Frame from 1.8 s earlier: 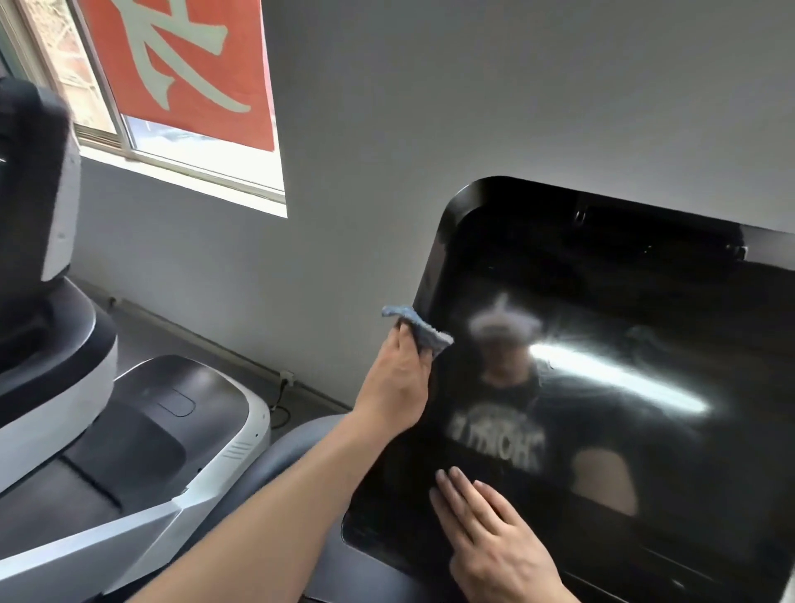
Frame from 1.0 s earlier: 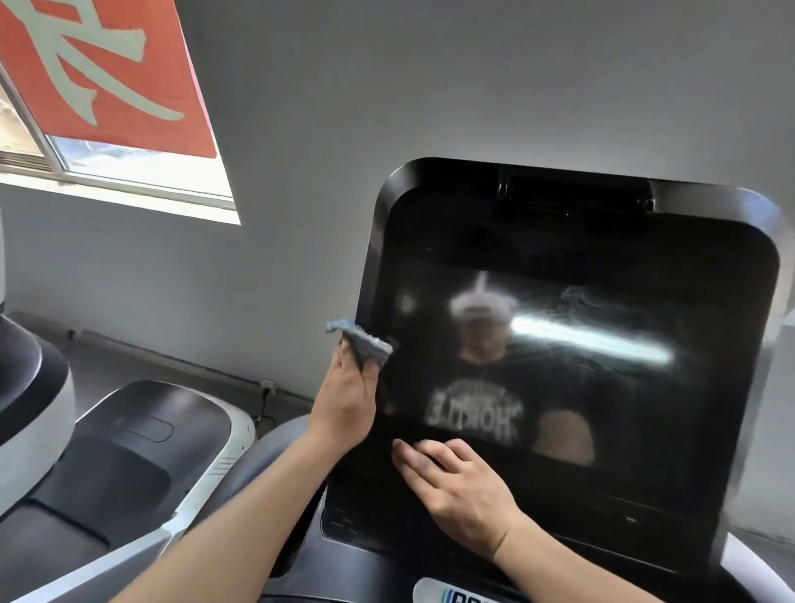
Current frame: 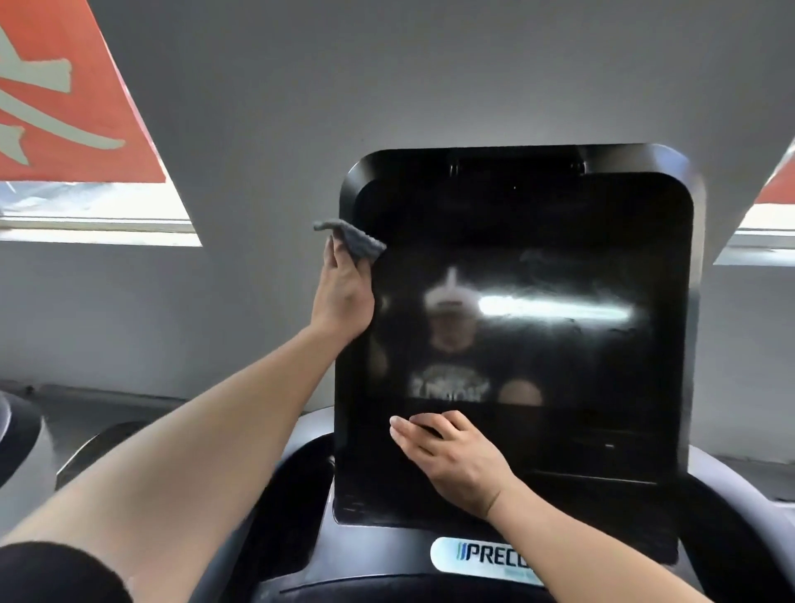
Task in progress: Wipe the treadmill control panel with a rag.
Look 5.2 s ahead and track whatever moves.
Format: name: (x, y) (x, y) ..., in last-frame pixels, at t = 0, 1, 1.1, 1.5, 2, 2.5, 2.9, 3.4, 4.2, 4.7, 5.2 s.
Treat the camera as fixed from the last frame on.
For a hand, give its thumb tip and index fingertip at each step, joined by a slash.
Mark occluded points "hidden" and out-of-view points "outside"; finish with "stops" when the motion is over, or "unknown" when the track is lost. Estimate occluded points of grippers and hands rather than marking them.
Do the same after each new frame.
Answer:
blue-gray rag: (354, 239) (350, 347) (348, 389) (354, 496) (345, 514) (350, 511) (455, 514) (468, 510) (553, 524) (609, 534) (573, 527)
left hand: (364, 255)/(336, 224) (360, 364)/(331, 339) (361, 405)/(330, 378) (362, 525)/(341, 507) (348, 586)/(348, 518) (345, 576)/(352, 520) (346, 583)/(364, 523) (336, 587)/(365, 523) (416, 544)/(411, 520) (425, 555)/(411, 517) (422, 554)/(410, 516)
right hand: (423, 456)/(395, 432) (419, 460)/(398, 429) (418, 460)/(398, 428) (420, 472)/(400, 435) (368, 559)/(341, 531) (375, 552)/(364, 518) (461, 567)/(476, 527) (449, 565)/(458, 528) (525, 570)/(528, 537) (579, 578)/(581, 530) (545, 575)/(547, 519)

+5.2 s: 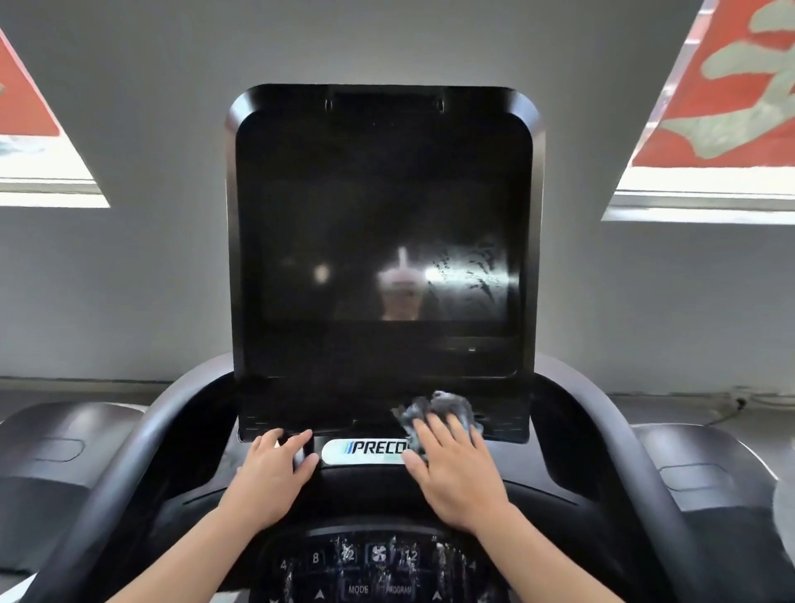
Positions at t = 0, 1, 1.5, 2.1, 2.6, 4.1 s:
blue-gray rag: (437, 415) (364, 437) (485, 432) (350, 421) (486, 436) (467, 565)
left hand: (313, 454)/(307, 428) (310, 454)/(306, 429) (303, 456)/(302, 429) (290, 460)/(299, 433) (274, 475)/(286, 461) (350, 518)/(342, 538)
right hand: (409, 451)/(420, 414) (367, 476)/(344, 453) (473, 464)/(459, 432) (330, 467)/(314, 433) (472, 466)/(461, 436) outside/(475, 583)

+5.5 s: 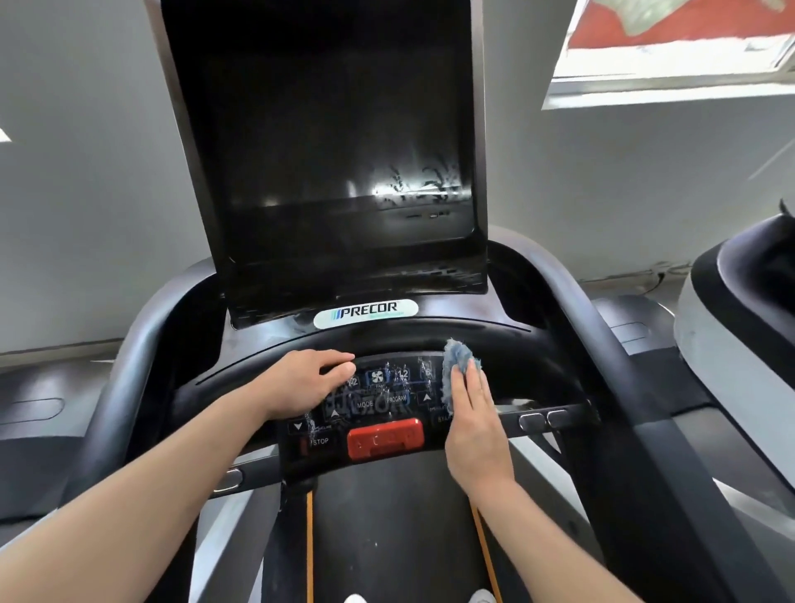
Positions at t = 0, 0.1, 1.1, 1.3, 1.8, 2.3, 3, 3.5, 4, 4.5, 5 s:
blue-gray rag: (457, 367) (464, 396) (474, 412) (452, 416) (441, 425) (459, 375) (421, 355) (422, 343) (421, 376) (405, 377) (434, 375)
left hand: (350, 366)/(352, 355) (351, 366)/(353, 354) (350, 370)/(351, 352) (351, 371)/(352, 353) (351, 371)/(351, 352) (352, 370)/(352, 352) (351, 371)/(350, 351) (351, 371)/(350, 351) (348, 374)/(348, 351) (334, 380)/(347, 352) (326, 383)/(352, 353)
right hand: (472, 432)/(463, 375) (475, 472)/(468, 405) (466, 494)/(464, 424) (462, 496)/(449, 427) (454, 494)/(432, 444) (471, 447)/(461, 387) (441, 405)/(417, 358) (436, 392)/(418, 347) (426, 354)/(427, 363) (403, 354)/(390, 356) (441, 360)/(416, 349)

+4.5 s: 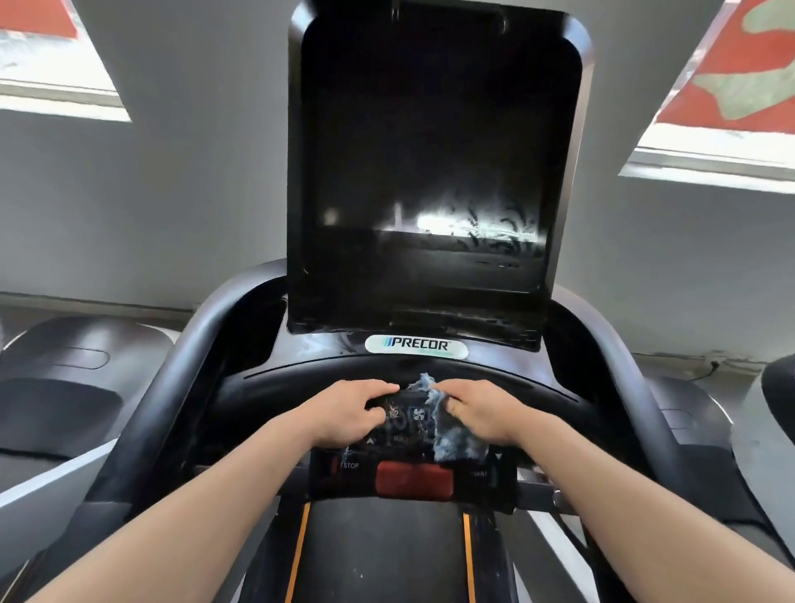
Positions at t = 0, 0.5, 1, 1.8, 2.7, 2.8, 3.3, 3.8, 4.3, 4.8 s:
blue-gray rag: (447, 423) (476, 427) (454, 399) (424, 445) (448, 460) (448, 463) (412, 453) (421, 411) (384, 386) (422, 424)
left hand: (379, 409)/(395, 383) (371, 410)/(400, 386) (375, 414)/(399, 385) (367, 416)/(396, 385) (367, 409)/(396, 382) (368, 410)/(397, 382) (366, 410)/(397, 384) (360, 411)/(396, 385) (331, 415)/(362, 376) (406, 421)/(415, 388)
right hand: (450, 399)/(435, 397) (486, 414)/(462, 395) (485, 448)/(456, 414) (438, 497)/(415, 479) (482, 533)/(432, 489) (474, 526)/(430, 494) (419, 511)/(385, 484) (441, 463)/(405, 428) (401, 419)/(389, 387) (434, 429)/(440, 379)

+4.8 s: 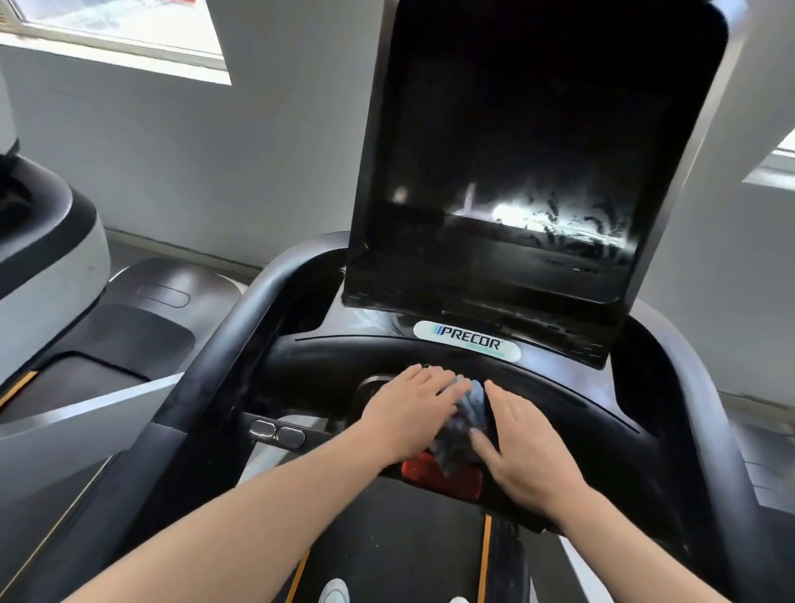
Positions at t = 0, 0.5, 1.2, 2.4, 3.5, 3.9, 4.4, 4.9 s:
blue-gray rag: (460, 420) (420, 410) (410, 398) (407, 410) (420, 448) (411, 450) (419, 451) (397, 446)
left hand: (444, 414)/(458, 382) (402, 414)/(406, 366) (416, 422)/(398, 376) (425, 432)/(384, 394) (458, 469)/(412, 431) (426, 457)/(377, 430) (460, 460)/(399, 445) (389, 454)/(351, 458)
right hand: (472, 429)/(487, 379) (464, 435)/(481, 382) (473, 461)/(484, 390) stops

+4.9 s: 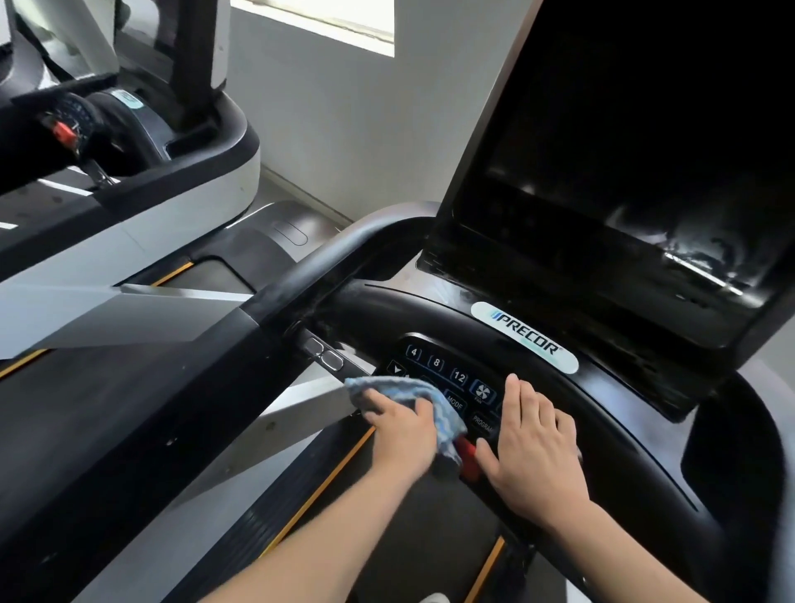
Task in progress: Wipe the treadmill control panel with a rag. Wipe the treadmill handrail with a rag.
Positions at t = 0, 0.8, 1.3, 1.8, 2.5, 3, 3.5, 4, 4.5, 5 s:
blue-gray rag: (416, 403) (414, 417) (419, 401) (445, 369) (475, 390) (447, 381) (427, 376) (377, 381) (383, 314) (360, 279)
left hand: (405, 405)/(373, 396) (405, 412)/(421, 428) (425, 409)/(403, 384) (468, 413)/(460, 365) (470, 384)/(473, 350) (443, 337)/(435, 347) (410, 342)/(406, 345) (357, 409)/(364, 388) (337, 317)/(352, 309) (357, 363)/(354, 343)
right hand: (481, 442)/(521, 384) (479, 441)/(520, 382) (481, 445)/(521, 385) (478, 443)/(520, 383) (487, 446)/(517, 381) (489, 454)/(519, 388) (487, 444)/(512, 377) (464, 422)/(485, 376) (405, 292)/(395, 280) (376, 317)/(366, 298)

